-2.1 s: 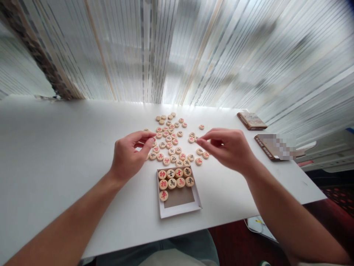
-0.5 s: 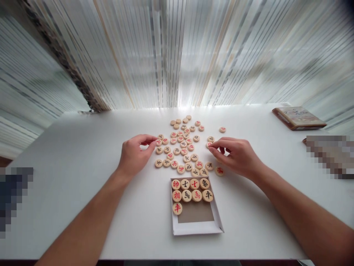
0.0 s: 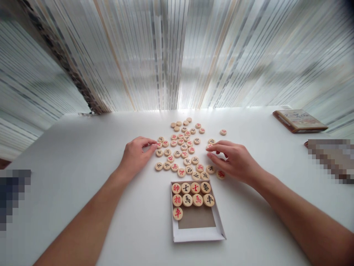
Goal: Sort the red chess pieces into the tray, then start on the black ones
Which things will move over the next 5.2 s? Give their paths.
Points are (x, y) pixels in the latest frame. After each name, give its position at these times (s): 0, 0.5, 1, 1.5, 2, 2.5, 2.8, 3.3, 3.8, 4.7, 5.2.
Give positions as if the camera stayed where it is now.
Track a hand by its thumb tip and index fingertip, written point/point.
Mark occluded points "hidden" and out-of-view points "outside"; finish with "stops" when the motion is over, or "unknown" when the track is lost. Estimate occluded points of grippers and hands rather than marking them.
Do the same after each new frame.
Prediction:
round wooden chess piece with red chariot character: (202, 131) (202, 131) (202, 131) (202, 131) (203, 130) (192, 145) (188, 159) (190, 167) (190, 166) (195, 172) (192, 170)
left hand: (156, 145)/(158, 144) (162, 141)/(162, 139) (170, 132)/(171, 129) (176, 127)/(177, 125) (181, 128)/(183, 126) (194, 145)/(195, 145) (191, 160)/(191, 154) (192, 171)/(194, 168) (196, 166)/(193, 164) (197, 178)/(200, 167) (193, 180)/(196, 163)
right hand: (210, 155)/(205, 154) (209, 155)/(204, 155) (237, 130)/(232, 130) (221, 131)/(219, 130) (201, 131)/(204, 133) (191, 152)/(183, 141) (187, 171)/(185, 152) (186, 175)/(190, 167) (191, 169)/(190, 158) (189, 182)/(194, 173) (191, 173)/(189, 169)

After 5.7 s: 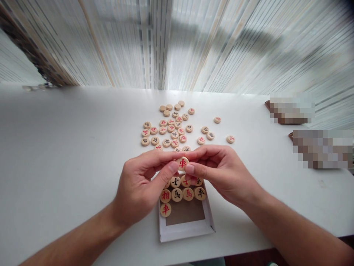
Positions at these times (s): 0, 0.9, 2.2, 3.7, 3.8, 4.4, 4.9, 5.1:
round wooden chess piece with red chariot character: (183, 164) (184, 163) (182, 161) (182, 159) (181, 161) (181, 164) (180, 198) (173, 219)
left hand: (180, 163)/(189, 158) (183, 173)/(188, 152) (181, 164)/(183, 161) (181, 158)/(186, 156) (182, 157)/(186, 156) (187, 169)/(181, 157) (164, 142)/(173, 153) (162, 140)/(171, 152)
right hand: (183, 178)/(182, 159) (183, 169)/(184, 158) (183, 171)/(181, 164) (179, 171)/(178, 161) (182, 167)/(178, 161) (184, 169)/(180, 162) (183, 200)/(181, 197) (177, 220)/(176, 220)

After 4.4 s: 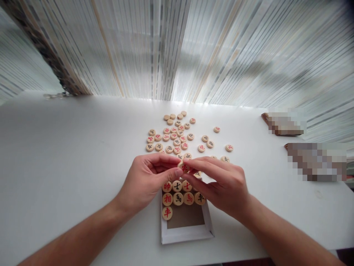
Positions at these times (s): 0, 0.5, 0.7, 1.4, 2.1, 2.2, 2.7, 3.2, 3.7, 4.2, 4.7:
round wooden chess piece with red chariot character: (184, 168) (182, 199) (175, 219) (169, 215) stops
left hand: (189, 173)/(183, 162) (169, 148)/(177, 158) (167, 147)/(175, 158) (170, 149)/(177, 162) (170, 149)/(178, 163) (170, 149)/(178, 162) (166, 145)/(174, 158) (163, 144)/(171, 156) (162, 144)/(171, 155) (155, 143)/(155, 148) (161, 152)/(162, 154)
right hand: (186, 173)/(183, 167) (185, 201)/(183, 198) (179, 220)/(178, 220) (172, 219)/(173, 222) (173, 220)/(172, 221) (173, 220)/(172, 221) (182, 203)/(178, 204) (172, 218)/(175, 222) (198, 165)/(202, 176) (203, 145)/(208, 157) (195, 154)/(194, 158)

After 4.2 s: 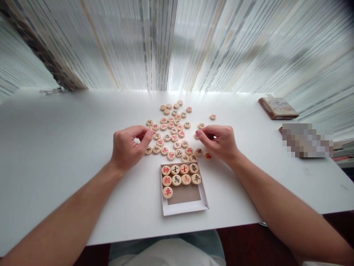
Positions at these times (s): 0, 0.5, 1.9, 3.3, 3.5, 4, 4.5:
left hand: (151, 131)/(153, 137) (159, 141)/(160, 142) (156, 136)/(156, 139) (158, 139)/(159, 142) (158, 139)/(159, 142) (150, 132)/(152, 131) (153, 135)/(152, 130)
right hand: (197, 131)/(203, 142) (191, 140)/(190, 144) (198, 128)/(200, 141) (197, 131)/(199, 143) (197, 130)/(199, 143) (193, 138)/(190, 141) (192, 142)/(189, 145)

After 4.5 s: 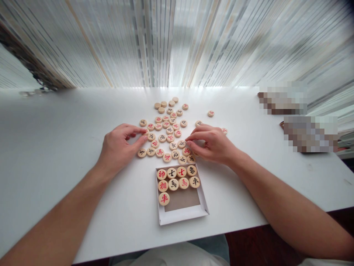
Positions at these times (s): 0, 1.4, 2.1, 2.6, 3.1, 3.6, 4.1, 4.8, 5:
round wooden chess piece with black cannon character: (184, 123) (184, 123) (184, 123) (184, 123) (182, 123) (184, 132) (172, 154) (174, 157) (172, 157)
left hand: (147, 136)/(147, 131) (144, 138)/(145, 132) (142, 136)/(140, 131) (142, 135)/(139, 132) (140, 133)/(140, 129) (154, 140)/(154, 136) (175, 158)/(178, 149) (170, 160)/(178, 155) (169, 157)/(177, 151)
right hand: (189, 142)/(186, 146) (199, 125)/(197, 129) (195, 131)/(193, 130) (207, 118)/(204, 122) (183, 129)/(179, 124) (184, 138)/(182, 127) (172, 161)/(171, 149) (170, 164)/(171, 160) (172, 163)/(169, 155)

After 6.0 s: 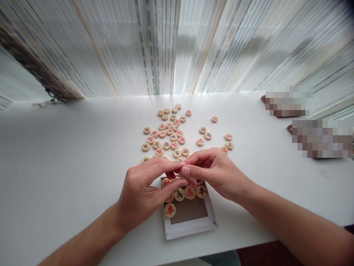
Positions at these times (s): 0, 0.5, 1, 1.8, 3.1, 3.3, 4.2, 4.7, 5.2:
round wooden chess piece with black cannon character: (184, 173) (184, 172) (183, 168) (185, 168) (182, 166) (183, 165) (180, 163) stops
left hand: (184, 179)/(192, 168) (182, 178)/(193, 164) (179, 176)/(184, 164) (179, 176)/(185, 164) (181, 171)/(179, 163) (181, 173)/(179, 162) (183, 173)/(178, 160) (182, 175)/(181, 159) (181, 171)/(181, 156)
right hand: (179, 179)/(180, 174) (180, 186)/(179, 169) (180, 176)/(177, 164) (177, 185)/(179, 165) (181, 175)/(175, 160) (181, 179)/(180, 161) (182, 177)/(176, 155) (184, 182)/(183, 159) (182, 173)/(179, 154)

